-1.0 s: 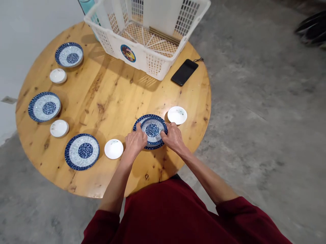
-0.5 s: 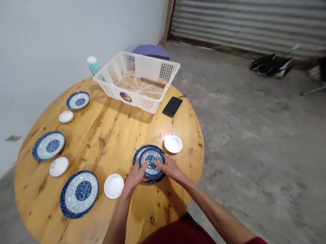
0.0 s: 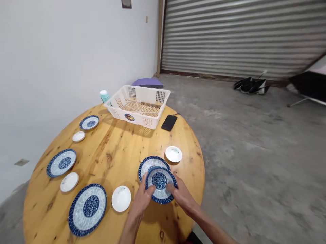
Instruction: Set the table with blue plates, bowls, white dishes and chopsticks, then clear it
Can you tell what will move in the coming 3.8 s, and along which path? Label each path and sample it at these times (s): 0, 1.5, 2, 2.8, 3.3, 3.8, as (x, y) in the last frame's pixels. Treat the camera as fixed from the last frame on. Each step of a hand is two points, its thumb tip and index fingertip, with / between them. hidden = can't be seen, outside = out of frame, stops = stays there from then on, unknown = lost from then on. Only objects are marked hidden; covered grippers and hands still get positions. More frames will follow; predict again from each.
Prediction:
stack of blue patterned bowls: (160, 184) (307, 175) (252, 124) (211, 88) (184, 73) (142, 92)
left hand: (153, 186)/(149, 172) (290, 190)/(277, 177) (245, 137)/(237, 130) (208, 99)/(194, 103) (181, 84)/(171, 86) (142, 99)/(141, 100)

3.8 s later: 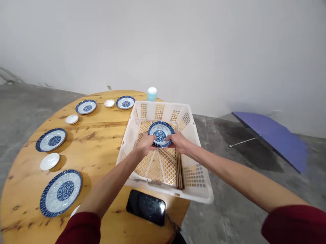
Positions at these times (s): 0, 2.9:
stack of blue patterned bowls: (161, 134) (151, 124)
left hand: (157, 139)/(159, 136) outside
right hand: (165, 140)/(164, 136) (165, 226)/(162, 207)

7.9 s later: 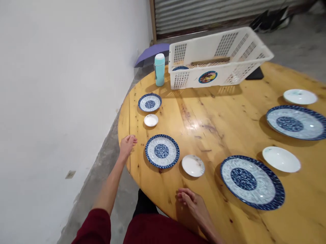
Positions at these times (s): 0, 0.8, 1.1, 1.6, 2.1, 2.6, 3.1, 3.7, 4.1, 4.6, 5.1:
blue patterned plate: (150, 103) (147, 103) (146, 102) (161, 153) (164, 151) (164, 149) (164, 145) (154, 167) (193, 220) outside (283, 224)
right hand: (181, 192)/(178, 193) (158, 181)/(160, 186) (167, 168)/(166, 171) (170, 160)/(170, 162) (173, 160)/(178, 158) (174, 159)/(181, 155) (173, 155)/(170, 157) (161, 181)/(159, 184) outside outside outside

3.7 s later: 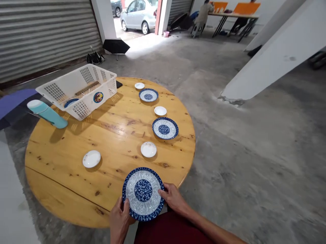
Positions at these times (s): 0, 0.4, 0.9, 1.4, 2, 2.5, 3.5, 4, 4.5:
blue patterned plate: (143, 192) (203, 178) (242, 156) (197, 127) (177, 121) (172, 123) (170, 121) (188, 117) (211, 91)
left hand: (128, 199)/(130, 203) (179, 183)/(178, 187) (214, 163)/(216, 169) (183, 139)/(183, 141) (168, 135)/(169, 136) (166, 137)/(162, 138) (161, 133)/(161, 138) (176, 129)/(175, 133) (199, 101)/(199, 104)
right hand: (158, 192)/(159, 196) (210, 179)/(207, 185) (246, 159)/(242, 165) (203, 127)/(204, 131) (182, 120)/(186, 120) (177, 122)/(171, 120) (171, 123)/(171, 125) (189, 118)/(188, 122) (213, 92)/(213, 97)

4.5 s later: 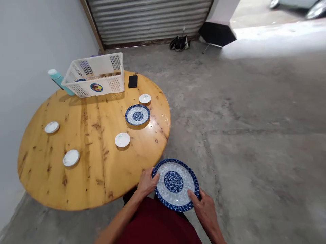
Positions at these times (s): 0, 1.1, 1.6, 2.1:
blue patterned plate: (175, 184) (166, 123) (145, 113) (140, 114)
left hand: (158, 173)/(158, 176) (152, 126)/(152, 126) (134, 119)/(135, 120) (130, 119)/(133, 121)
right hand: (189, 189)/(189, 194) (176, 120)/(179, 125) (152, 107)/(157, 109) (146, 108)/(149, 109)

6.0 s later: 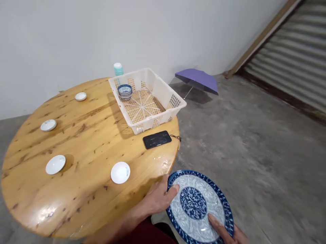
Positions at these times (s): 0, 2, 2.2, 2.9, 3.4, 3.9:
blue patterned plate: (197, 205) (142, 117) (141, 116) (141, 116) (143, 118) (143, 118)

